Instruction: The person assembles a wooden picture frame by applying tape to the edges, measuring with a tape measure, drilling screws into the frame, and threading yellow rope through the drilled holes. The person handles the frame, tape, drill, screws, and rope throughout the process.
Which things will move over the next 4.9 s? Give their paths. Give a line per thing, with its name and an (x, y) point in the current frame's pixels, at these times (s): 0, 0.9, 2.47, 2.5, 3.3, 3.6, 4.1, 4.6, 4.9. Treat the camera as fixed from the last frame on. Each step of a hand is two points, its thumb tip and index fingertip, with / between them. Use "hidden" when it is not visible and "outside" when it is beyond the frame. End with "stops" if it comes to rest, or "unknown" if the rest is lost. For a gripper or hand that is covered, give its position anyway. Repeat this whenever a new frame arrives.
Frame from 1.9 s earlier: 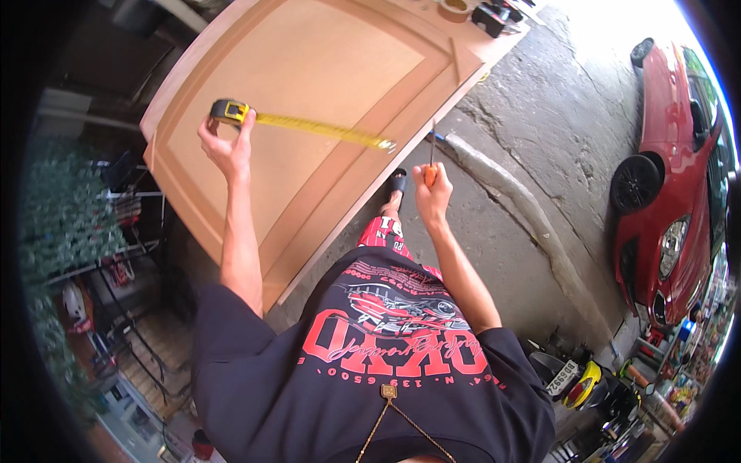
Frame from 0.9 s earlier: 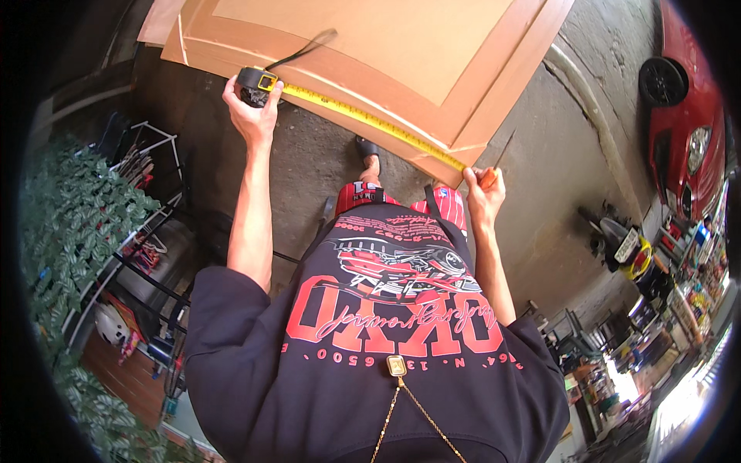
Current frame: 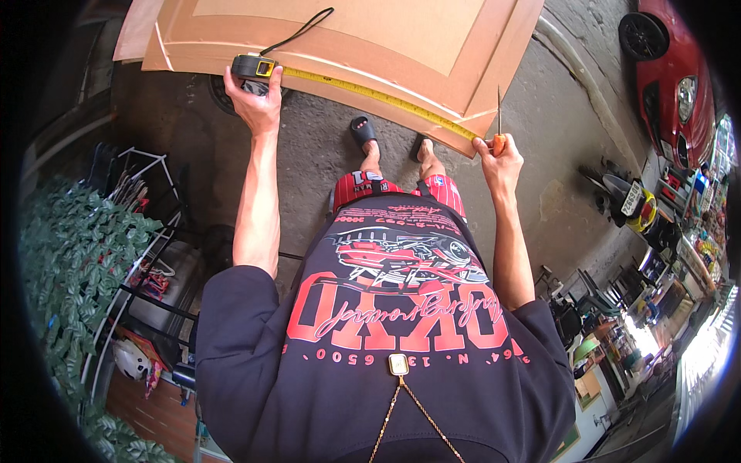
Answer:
yellow and black tape measure: (254, 69) (256, 68) (367, 67) (385, 66) outside hidden hidden hidden hidden
orange-handled screwdriver: (499, 139) (399, 120) (556, 140) (559, 141) (596, 13) hidden hidden hidden hidden
left hand: (281, 69)/(228, 70) (285, 68)/(230, 70) (383, 75)/(333, 64) (407, 74)/(358, 59) outside unknown
right hand: (479, 139)/(493, 146) (414, 144)/(408, 126) (534, 138)/(537, 148) (541, 138)/(543, 148) (593, 21)/(589, 14) unknown

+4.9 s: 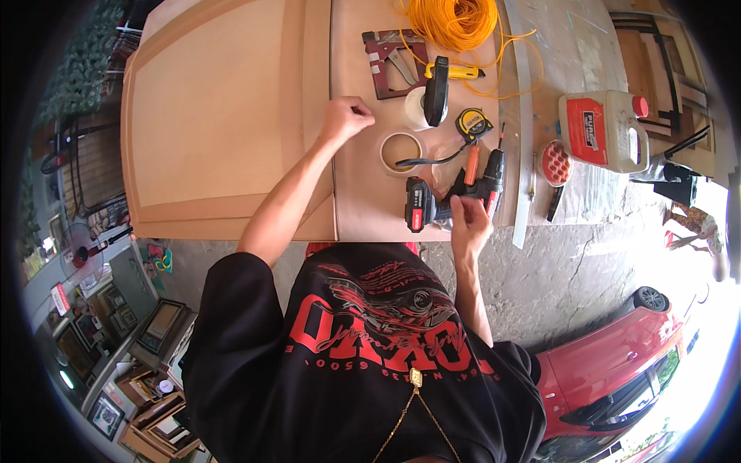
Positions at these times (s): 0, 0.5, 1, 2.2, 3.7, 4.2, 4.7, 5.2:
black and red cordless drill: (460, 194) (468, 196) (450, 258) (166, 197) (121, 215) (121, 215) (145, 210) (139, 214)
left hand: (363, 121)/(366, 116) (256, 128)/(255, 147) (179, 152)/(180, 147) (145, 154)/(148, 151) (105, 205)/(106, 204) (135, 179)/(137, 177) stops
right hand: (453, 201)/(454, 205) (466, 195)/(467, 194) (435, 260)/(454, 243) (165, 191)/(171, 189) (104, 208)/(109, 206) (131, 198)/(134, 199) (160, 211)/(176, 223) (158, 209)/(164, 208)

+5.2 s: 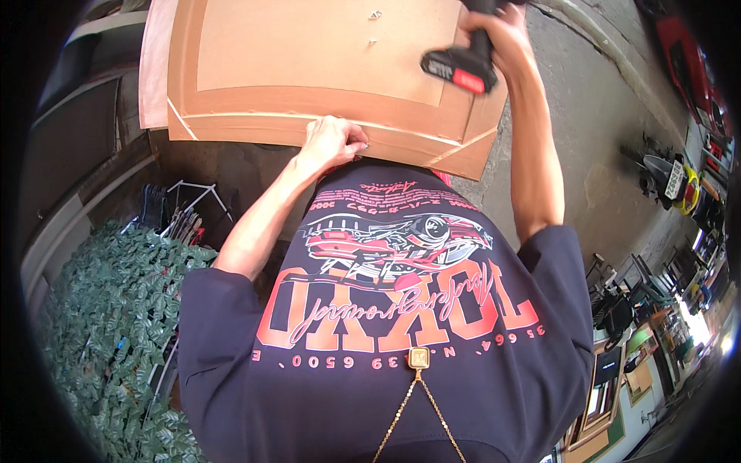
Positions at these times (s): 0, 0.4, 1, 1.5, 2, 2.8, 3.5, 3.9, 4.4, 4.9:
black and red cordless drill: (472, 44) (465, 199) (434, 224) (410, 218) (405, 209) (406, 219) (394, 223) (396, 222) (396, 217) (391, 215)
small metal hanger ring: hidden hidden (388, 139) (388, 140) (397, 140) (400, 158) hidden hidden hidden hidden
left hand: (362, 146)/(361, 141) (361, 146)/(362, 141) (385, 138)/(385, 134) (383, 137)/(391, 134) (385, 153)/(391, 153) (392, 158)/(404, 154) (400, 152)/(401, 148) stops
right hand: (469, 25)/(471, 15) (461, 215)/(485, 171) (430, 255)/(437, 243) (430, 247)/(435, 212) (418, 255)/(432, 216) (421, 268)/(434, 223) (411, 264)/(426, 223) (412, 265)/(424, 226) (416, 264)/(425, 221) (415, 263)/(425, 218)

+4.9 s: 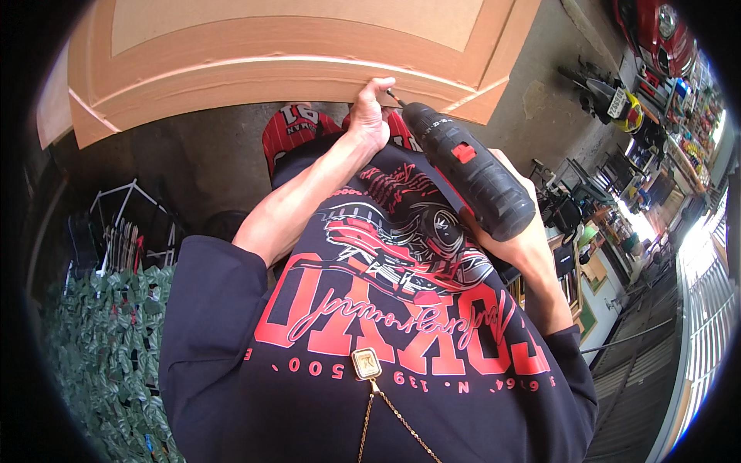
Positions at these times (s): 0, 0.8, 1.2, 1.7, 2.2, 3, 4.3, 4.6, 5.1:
black and red cordless drill: (469, 171) (469, 171) (472, 169) (461, 170) (460, 158) (562, 150) hidden hidden hidden
left hand: (388, 80)/(384, 78) (390, 82)/(384, 79) (388, 80)/(383, 80) (387, 80)/(382, 79) (378, 74)/(377, 73) (315, 60)/(311, 60) outside outside outside
right hand: (463, 213)/(466, 161) (464, 211)/(467, 159) (467, 208)/(469, 156) (458, 201)/(462, 148) (461, 198)/(461, 145) (551, 174)/(551, 152) unknown

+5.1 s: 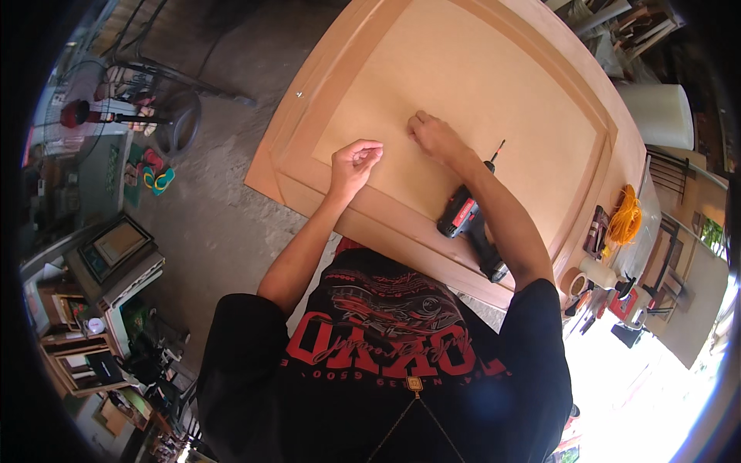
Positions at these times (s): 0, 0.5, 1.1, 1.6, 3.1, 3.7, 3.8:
black and red cordless drill: (470, 220) (470, 220) (470, 220) (472, 231) (562, 316) (569, 311) (568, 310)
small metal hanger ring: (414, 137) (428, 147) (445, 173) (545, 183) hidden hidden hidden
small silver screw: (404, 135) (425, 145) hidden hidden hidden hidden hidden
left hand: (379, 150)/(379, 145) (418, 146)/(423, 142) (435, 165)/(441, 158) (537, 174)/(544, 170) (551, 251)/(559, 249) (553, 256)/(565, 257) (552, 256)/(565, 256)
right hand: (411, 133)/(410, 130) (435, 143)/(425, 139) (450, 185)/(461, 172) (457, 244)/(484, 207) (552, 329)/(554, 324) (558, 327)/(562, 319) (558, 326)/(565, 314)

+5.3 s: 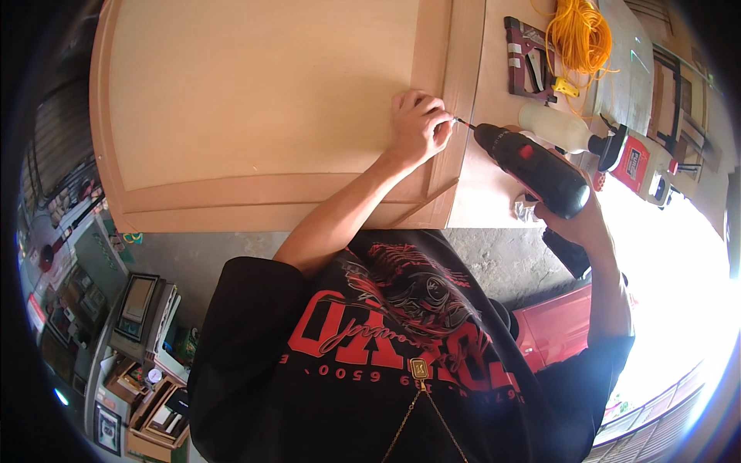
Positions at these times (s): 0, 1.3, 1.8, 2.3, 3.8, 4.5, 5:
black and red cordless drill: (537, 176) (534, 187) (605, 244) (574, 173) (579, 189) stops
coil of yellow rope: (579, 35) (579, 35) (579, 35) (563, 20) (231, 168) (218, 175) (229, 159)
left hand: (447, 121)/(450, 120) (436, 114)/(437, 114) (456, 97)/(452, 81) (556, 21)/outside (224, 174)/(230, 147) (161, 166)/(158, 152) (214, 154)/(204, 104)
right hand: (532, 208)/(560, 155) (520, 196)/(513, 159) (589, 246)/(606, 226) (553, 174)/(574, 156) (325, 134)/(343, 107) (298, 80)/(285, 68) (292, 42)/(301, 22)

